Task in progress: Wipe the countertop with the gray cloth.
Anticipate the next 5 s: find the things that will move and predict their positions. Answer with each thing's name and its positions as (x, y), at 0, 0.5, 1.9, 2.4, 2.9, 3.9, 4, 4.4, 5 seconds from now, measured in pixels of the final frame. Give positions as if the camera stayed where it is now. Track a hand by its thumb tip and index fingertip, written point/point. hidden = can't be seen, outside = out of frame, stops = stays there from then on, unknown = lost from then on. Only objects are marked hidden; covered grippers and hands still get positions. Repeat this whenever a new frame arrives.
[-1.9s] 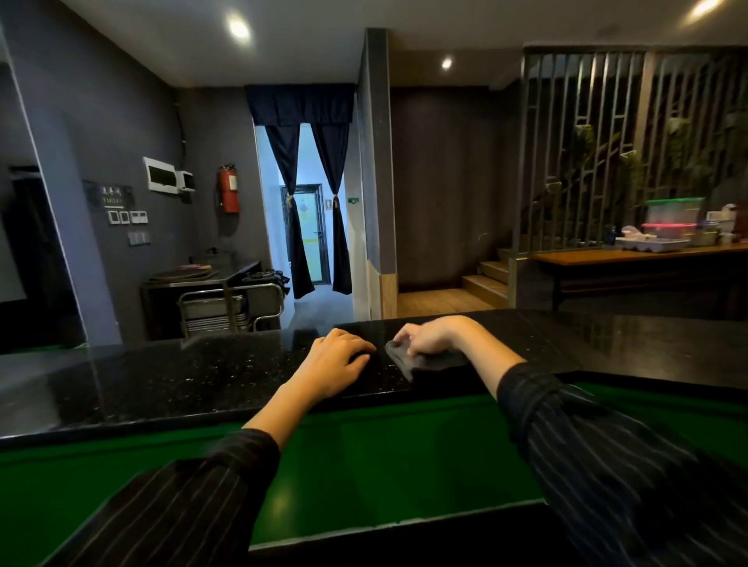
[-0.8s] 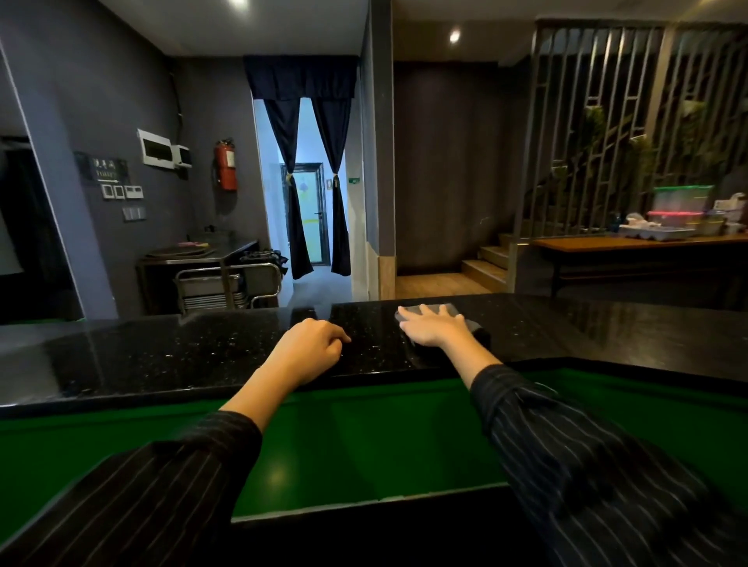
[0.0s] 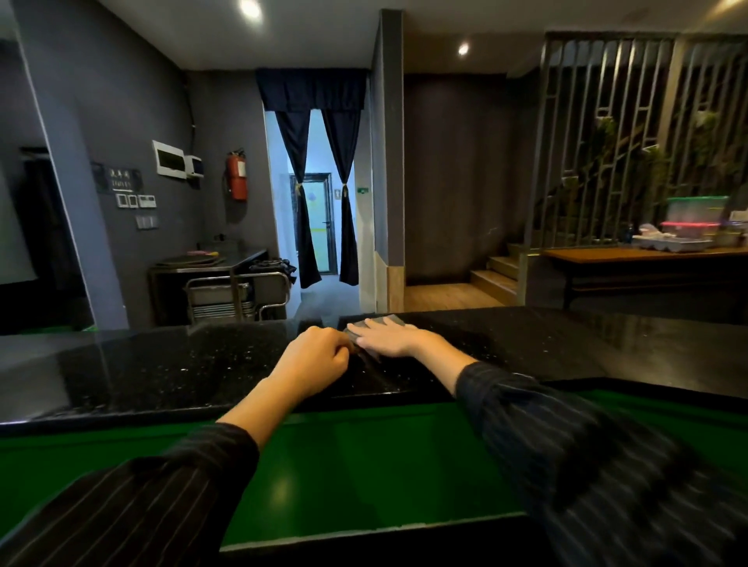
gray cloth: (380, 330) (338, 325) (243, 372) (269, 342) (311, 325) (223, 336) (214, 334) (114, 346) (148, 339)
left hand: (341, 348)/(354, 355) (287, 353)/(304, 351) (124, 374)/(158, 366) (143, 365)/(166, 348) (131, 373)/(166, 369) (1, 396)/(49, 381) (1, 397)/(51, 381) outside/(45, 383) outside
right hand: (356, 337)/(352, 324) (310, 330)/(313, 319) (214, 372)/(223, 353) (222, 341)/(244, 329) (268, 323)/(302, 317) (180, 337)/(199, 326) (169, 335)/(193, 324) (63, 360)/(84, 342) (99, 343)/(133, 329)

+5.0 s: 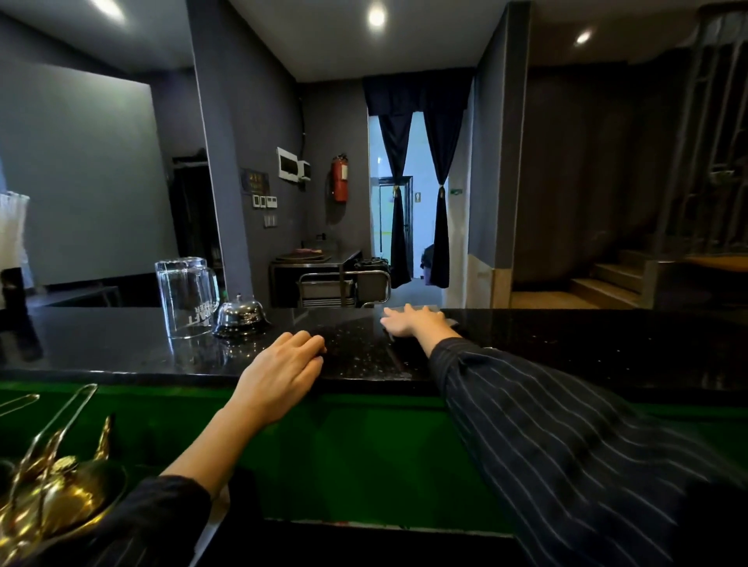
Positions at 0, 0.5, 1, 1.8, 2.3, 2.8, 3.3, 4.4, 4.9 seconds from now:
gray cloth: (416, 318) (371, 336) (327, 335) (318, 353) (445, 363) (674, 370) (529, 361) outside (695, 349)
left hand: (322, 356)/(321, 359) (306, 367)/(309, 350) (287, 395)/(279, 347) (259, 416)/(259, 338) (397, 440)/(392, 348) (493, 442)/(472, 353) (489, 443)/(467, 352) (715, 390)/(658, 356) (710, 387)/(647, 350)
right hand: (383, 318)/(393, 308) (349, 338)/(345, 326) (287, 343)/(289, 329) (270, 358)/(272, 344) (403, 364)/(395, 350) (637, 364)/(601, 346) (488, 364)/(472, 346) outside/(726, 330) (662, 347)/(630, 335)

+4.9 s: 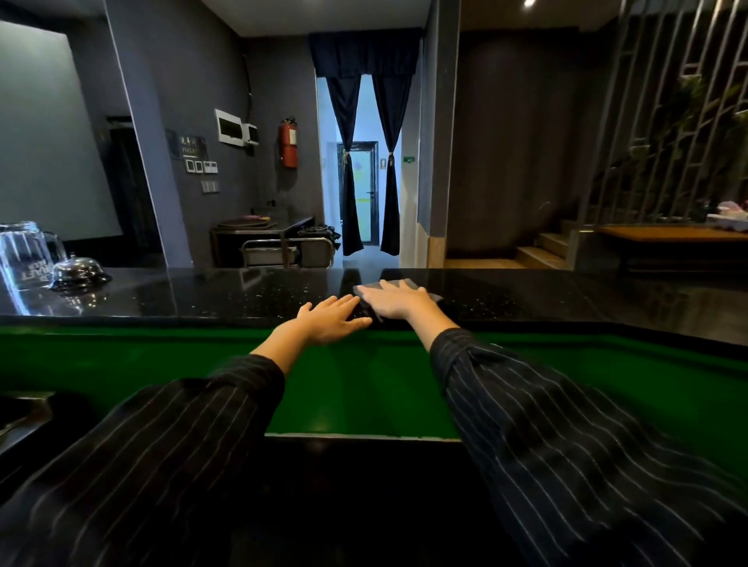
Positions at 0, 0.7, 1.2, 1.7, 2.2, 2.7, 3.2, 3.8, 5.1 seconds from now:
gray cloth: (395, 295) (441, 291) (467, 291) (461, 296) (438, 294) (391, 288) (392, 284) (295, 280) (300, 301)
left hand: (369, 318)/(359, 295) (372, 319)/(360, 297) (370, 319)/(358, 297) (371, 319)/(359, 298) (348, 319)/(332, 294) (319, 324)/(309, 293) (252, 305)/(265, 293) (247, 298)/(264, 289) (220, 297)/(235, 298)
right hand: (359, 293)/(362, 285) (413, 299)/(413, 282) (441, 293)/(442, 278) (433, 300)/(432, 282) (412, 297)/(413, 282) (357, 293)/(371, 279) (362, 283)/(370, 274) (257, 279)/(278, 276) (265, 296)/(267, 287)

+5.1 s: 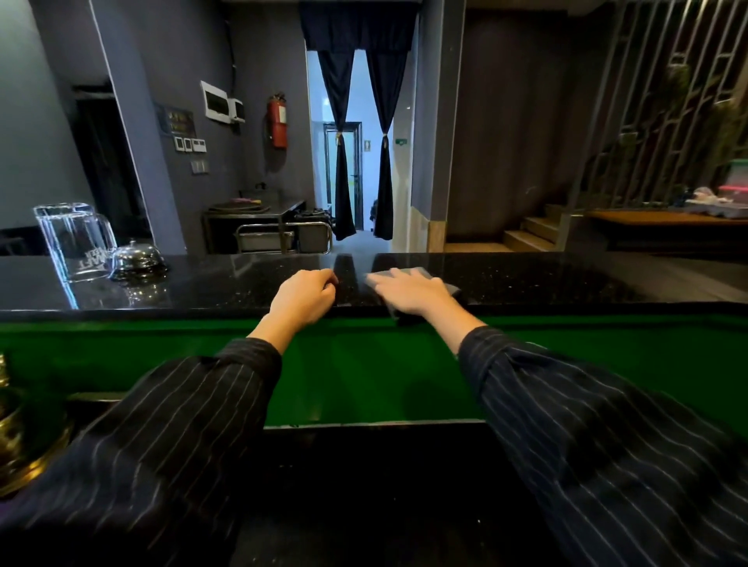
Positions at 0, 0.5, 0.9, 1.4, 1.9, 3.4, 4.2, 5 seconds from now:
gray cloth: (409, 286) (468, 281) (307, 281) (373, 277) (237, 284) (215, 273) (284, 261) (298, 254)
left hand: (328, 284)/(336, 284) (269, 290)/(275, 288) (284, 317)/(270, 284) (222, 319)/(197, 290) (211, 340)/(200, 284) (186, 279)/(188, 266) (219, 277)/(233, 273) (261, 274)/(264, 273)
right hand: (377, 281)/(367, 272) (432, 286)/(444, 270) (273, 286)/(276, 273) (343, 282)/(349, 266) (201, 292)/(204, 279) (180, 286)/(187, 271) (251, 265)/(258, 256) (275, 265)/(275, 250)

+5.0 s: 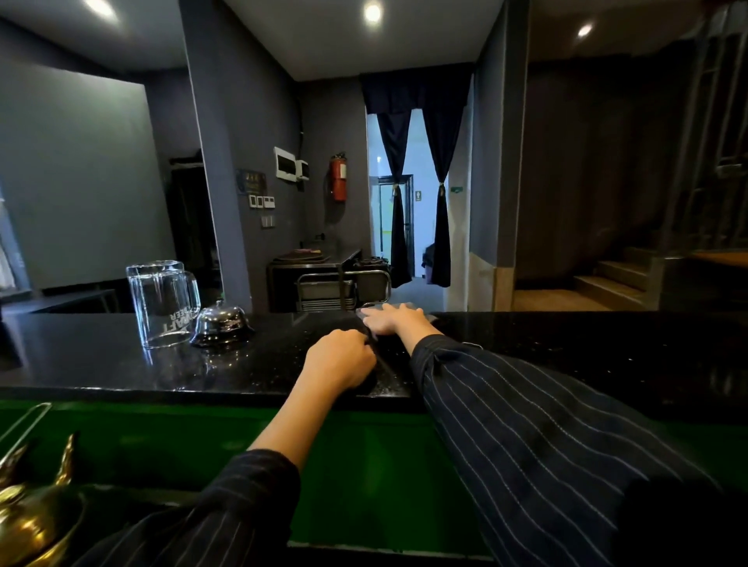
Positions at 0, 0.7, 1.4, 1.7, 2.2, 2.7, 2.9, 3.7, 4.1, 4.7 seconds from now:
gray cloth: (395, 314) (561, 325) (429, 357) (496, 375) (731, 372) (731, 334) (610, 329) (715, 322) outside (735, 382)
left hand: (364, 343)/(363, 340) (364, 347)/(367, 336) (370, 372)/(373, 375) (431, 378)/(423, 379) (605, 368)/(604, 360) (590, 347)/(558, 314) (576, 344)/(550, 309) (591, 351)/(566, 343) (637, 365)/(603, 351) (635, 377)/(599, 354)
right hand: (371, 328)/(367, 309) (521, 322)/(520, 312) (386, 365)/(376, 346) (437, 383)/(427, 355) (690, 369)/(651, 346) (691, 331)/(675, 320) (578, 330)/(567, 321) (680, 319)/(661, 312) outside (687, 378)/(648, 356)

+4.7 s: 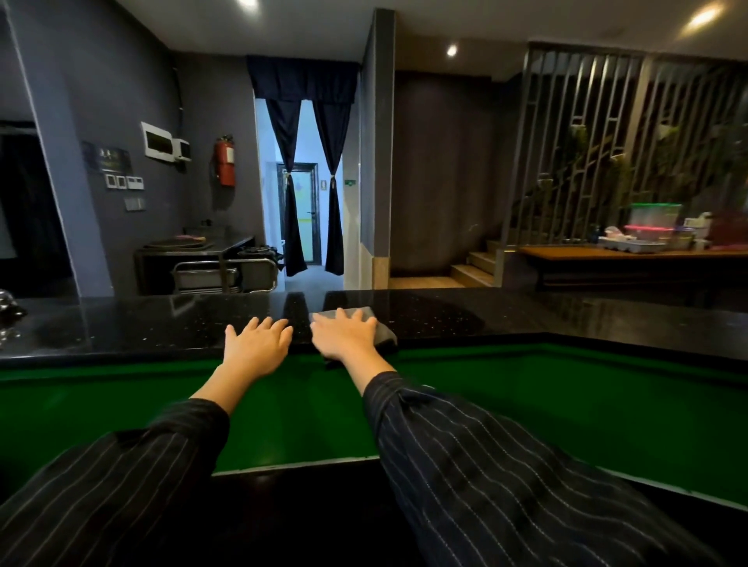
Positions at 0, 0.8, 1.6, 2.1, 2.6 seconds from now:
gray cloth: (355, 330) (424, 345) (100, 382) outside outside
left hand: (287, 329)/(286, 317) (279, 377)/(283, 343) (80, 349)/(79, 347) outside outside
right hand: (318, 328)/(317, 317) (394, 326)/(390, 328) (53, 368)/(135, 319) outside outside

